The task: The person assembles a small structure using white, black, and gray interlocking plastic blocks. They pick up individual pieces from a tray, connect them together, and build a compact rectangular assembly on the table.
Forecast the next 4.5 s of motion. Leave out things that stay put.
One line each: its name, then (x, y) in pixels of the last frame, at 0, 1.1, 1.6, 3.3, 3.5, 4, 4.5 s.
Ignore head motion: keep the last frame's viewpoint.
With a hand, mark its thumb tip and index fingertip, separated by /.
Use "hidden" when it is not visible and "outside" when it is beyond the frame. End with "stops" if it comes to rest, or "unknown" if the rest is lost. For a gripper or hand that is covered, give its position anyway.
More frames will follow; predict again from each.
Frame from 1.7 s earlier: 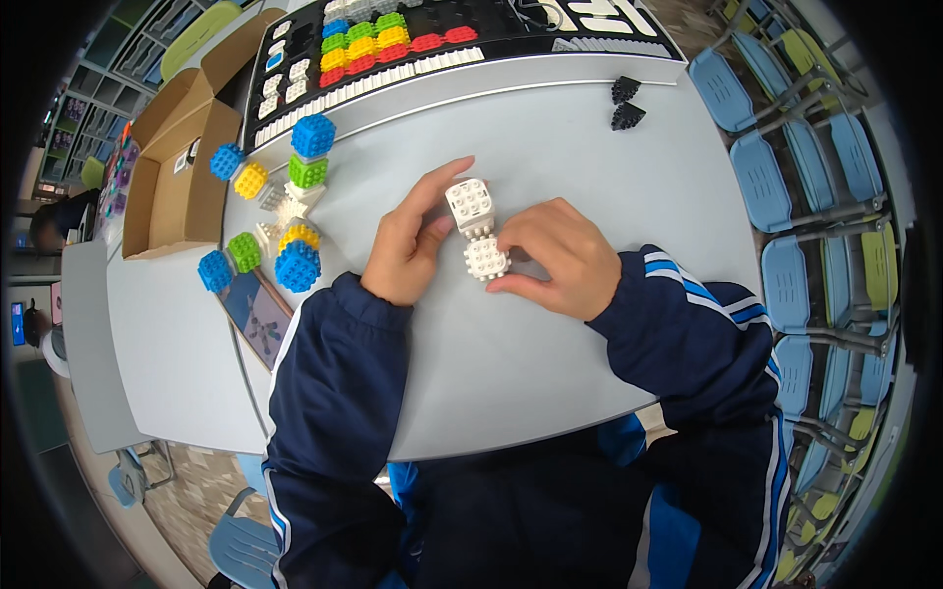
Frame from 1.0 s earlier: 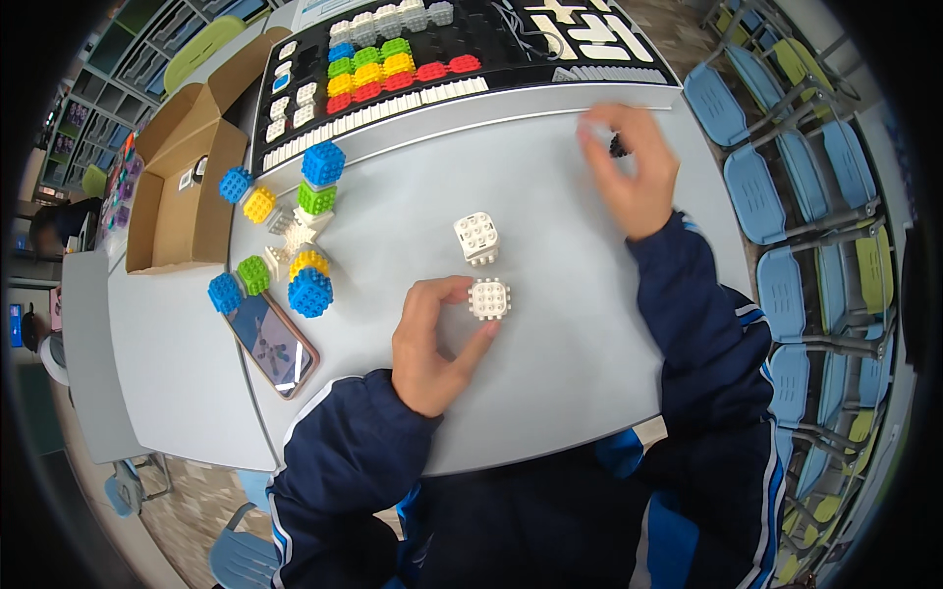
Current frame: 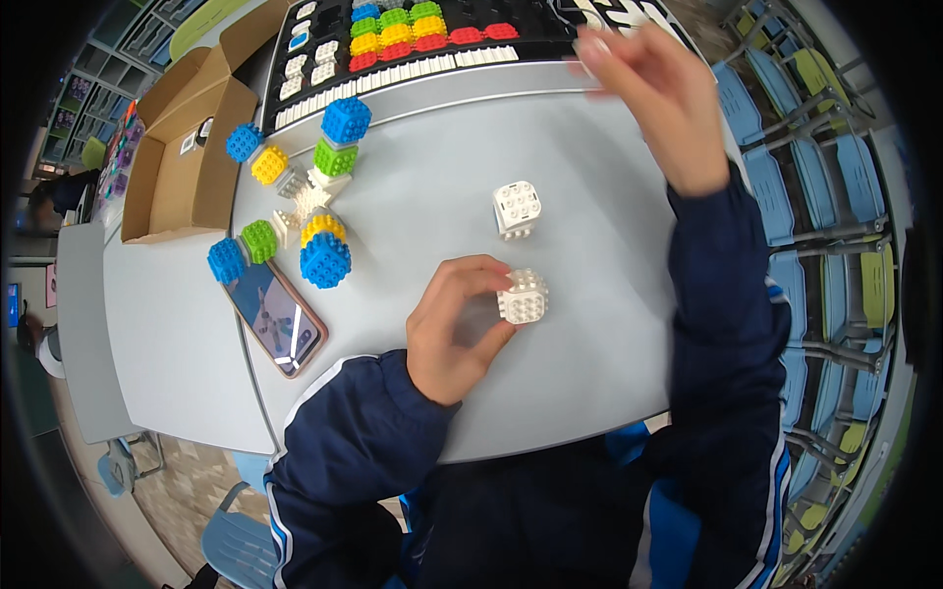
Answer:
white studded cube block: (522, 297) (534, 326) (526, 319) (504, 323) (513, 330) stops
white square connector plate: (588, 49) (535, 296) (530, 292) (496, 296) (493, 305) stops
white square connector plate: hidden hidden hidden (568, 150) (544, 310) (533, 305) (540, 303)
left hand: (514, 324)/(505, 282) (530, 350)/(519, 287) (511, 336)/(516, 283) (533, 364)/(506, 288) (532, 364)/(506, 287) (535, 359)/(502, 293) (536, 375)/(504, 294)
right hand: (578, 66)/(590, 69) (537, 351)/(530, 281) (531, 339)/(531, 293) (591, 139)/(589, 113) (564, 321)/(561, 304) (555, 327)/(550, 307) (556, 325)/(551, 298)

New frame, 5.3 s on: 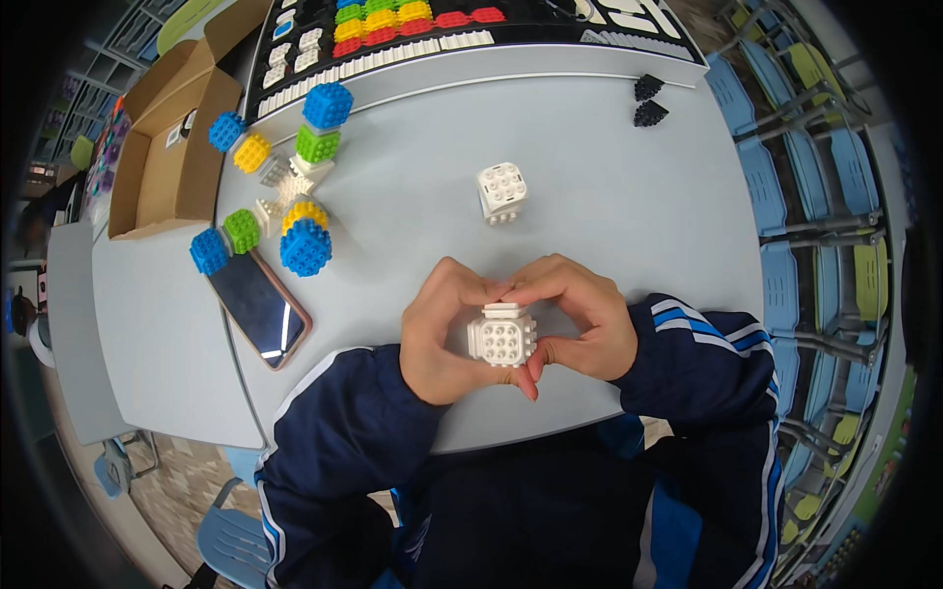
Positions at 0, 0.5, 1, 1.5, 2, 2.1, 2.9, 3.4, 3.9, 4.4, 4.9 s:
white studded cube block: (505, 342) (499, 306) (509, 267) (504, 272) (506, 261) (507, 259) (508, 288) (508, 263) (515, 260) (513, 281) (514, 285)
white module block with blue face: (501, 190) (501, 190) (496, 197) (500, 198) (500, 198) (500, 198) (503, 232) (506, 206) (513, 205) (512, 223) (511, 229)
white square connector plate: (502, 311) (479, 312) (532, 263) (507, 246) (502, 233) (503, 232) (504, 262) (506, 237) (512, 236) (510, 256) (509, 261)
left hand: (534, 382)/(501, 298) (519, 332)/(505, 264) (498, 299)/(492, 256) (492, 296)/(480, 251) (495, 288)/(489, 245) (496, 287)/(490, 241) (486, 312)/(484, 222) (245, 330)/(222, 308) (283, 363)/(260, 339) (507, 317)/(482, 209) (510, 318)/(485, 215)
right hand: (517, 368)/(511, 300) (562, 246)/(559, 190) (517, 226)/(503, 177) (523, 286)/(534, 249) (535, 281)/(526, 178) (524, 291)/(514, 167) (523, 304)/(496, 214) (521, 293)/(499, 189) (522, 293)/(502, 186) (524, 302)/(498, 208) (529, 307)/(496, 214)

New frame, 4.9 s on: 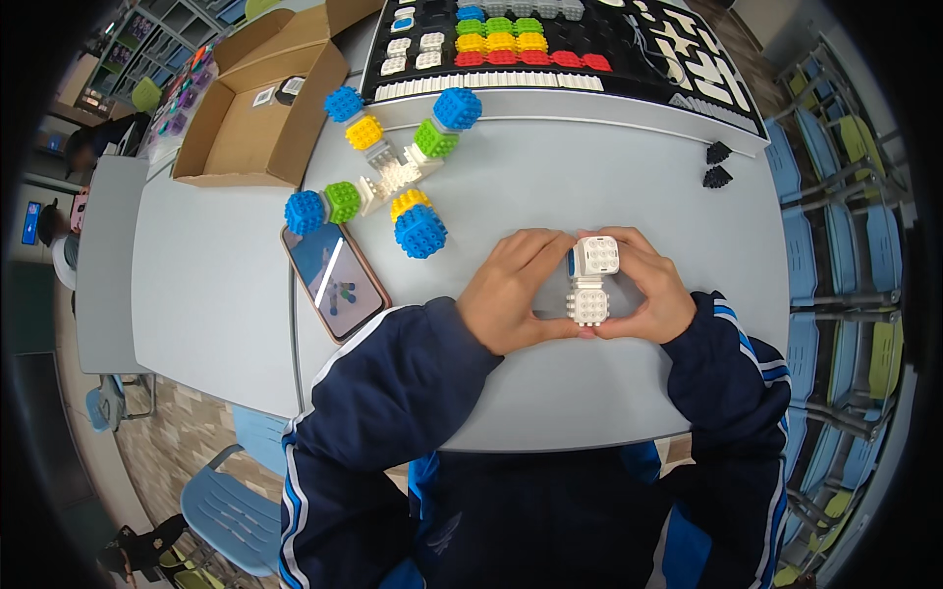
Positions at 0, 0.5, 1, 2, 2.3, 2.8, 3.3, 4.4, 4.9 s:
white module block with blue face: (595, 256) (593, 257) (593, 257) (594, 259) (599, 260) (588, 264) (591, 262) (598, 270) (618, 211)
white square connector plate: hidden hidden hidden (592, 82) (640, 79) (601, 260) (604, 259) (613, 263) (602, 165)
left hand: (577, 335)/(575, 240) (580, 349)/(577, 229) (585, 311)/(584, 221) (583, 289)/(591, 239) (590, 296)/(595, 237) (593, 291)/(595, 237) (586, 291)/(591, 235) (588, 293)/(603, 241) (618, 288)/(608, 215)
right hand: (593, 329)/(584, 240) (613, 323)/(626, 219) (703, 109)/(701, 93) (586, 82)/(610, 88) (635, 86)/(642, 95) (610, 283)/(608, 257) (611, 278)/(605, 243) (616, 287)/(607, 239) (627, 262)/(632, 221)

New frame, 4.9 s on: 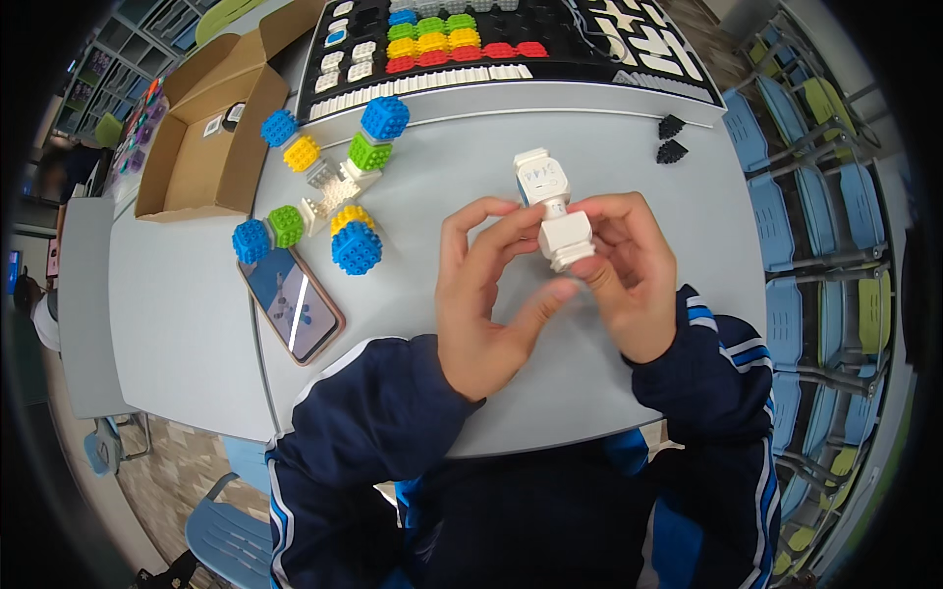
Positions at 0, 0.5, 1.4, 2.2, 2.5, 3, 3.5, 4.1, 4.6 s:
white studded cube block: hidden hidden (549, 307) (538, 315) (536, 313) (534, 313) (539, 314) (541, 320) (517, 327)
white module block with blue face: (551, 203) (553, 214) (547, 261) (552, 268) (550, 267) (544, 275) (542, 268) (539, 279) (551, 278)
white square connector plate: (530, 158) (552, 165) (549, 251) (559, 259) (557, 257) (550, 267) (548, 260) (541, 272) (541, 257)
black wedge block: (670, 152) (670, 152) (671, 162) (652, 164) (586, 220) (557, 239) (562, 245) (554, 261) (545, 231)
left hand: (562, 283)/(541, 208) (545, 275)/(539, 230) (551, 282)/(552, 231) (557, 289)/(568, 241) (556, 287)/(564, 238) (555, 290)/(555, 238) (558, 293)/(558, 238) (554, 290)/(549, 243) (535, 267)/(562, 244)
right hand: (569, 254)/(571, 211) (549, 275)/(566, 233) (669, 171)/(663, 151) (654, 173)/(655, 148) (622, 201)/(584, 176) (573, 229)/(552, 202) (576, 241)/(564, 208) (550, 266)/(541, 233) (548, 314)/(551, 201)

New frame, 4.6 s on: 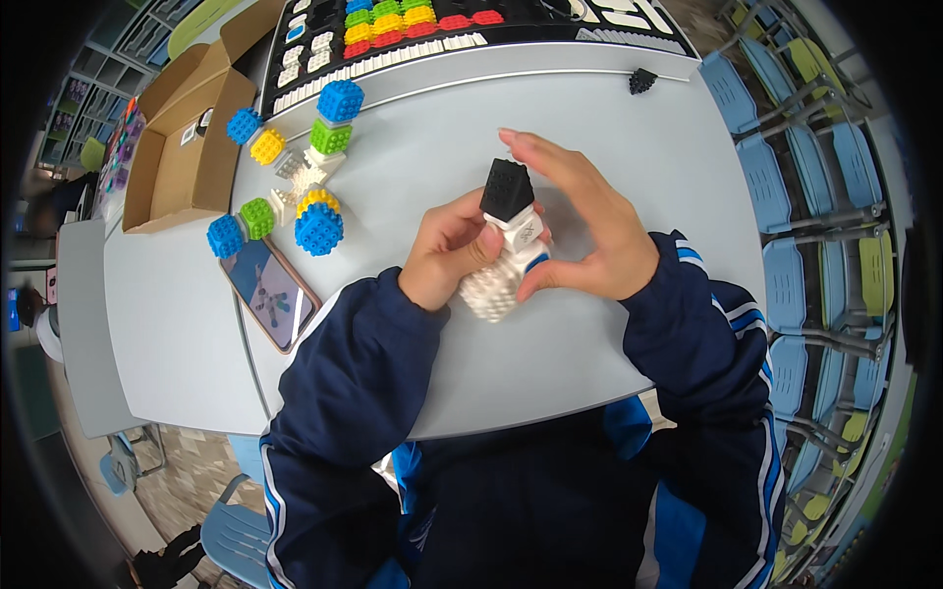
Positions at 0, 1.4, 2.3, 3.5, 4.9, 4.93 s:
white studded cube block: (489, 294) (503, 266) (511, 279) (531, 289) (526, 293) (522, 294)
white module block with blue face: (522, 240) (480, 229) (506, 233) hidden (514, 251) (509, 251)
white square connector plate: (510, 219) (472, 222) (498, 229) hidden hidden hidden
black wedge block: (507, 190) (497, 211) (516, 212) (534, 234) (531, 234) (526, 237)
left hand: (502, 229)/(533, 205) (505, 238)/(494, 192) (520, 259)/(505, 206) (532, 274)/(518, 220) (531, 277)/(509, 195) (530, 276)/(508, 195)
right hand: (521, 279)/(506, 156) (515, 261)/(500, 163) (525, 252)/(506, 186) outside outside outside

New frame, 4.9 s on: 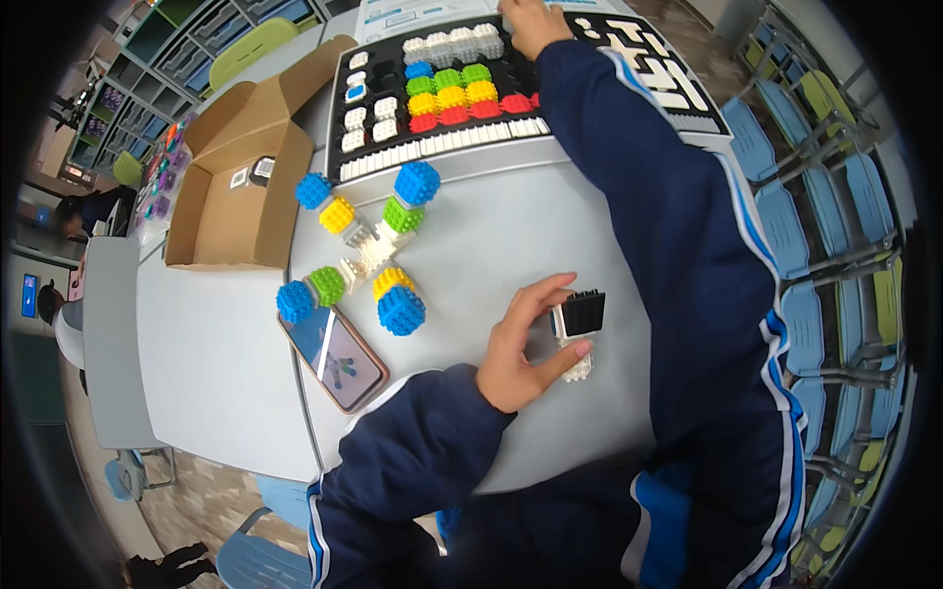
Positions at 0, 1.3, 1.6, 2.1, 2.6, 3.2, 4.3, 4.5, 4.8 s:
black wedge block: (582, 314) (580, 293) (579, 297) (582, 296) (589, 295) (587, 295) (579, 298) (578, 299) (571, 291)
gray square connector plate: hidden hidden hidden hidden hidden hidden (646, 230) (605, 318) (592, 309)
left hand: (583, 347)/(570, 276) (580, 331)/(573, 275) (581, 336)/(565, 257) (584, 335)/(576, 264) (589, 333)/(581, 266) (588, 332)/(581, 266) (580, 338)/(566, 257) (578, 345)/(567, 258) (575, 327)/(575, 266)
right hand: (517, 29)/(501, 9) (634, 98)/(639, 88) (552, 121)/(555, 105) (520, 120)/(525, 100) (530, 116)/(533, 96) (641, 110)/(666, 100) (663, 238)/(639, 213) (623, 330)/(611, 299) (615, 321)/(605, 293)

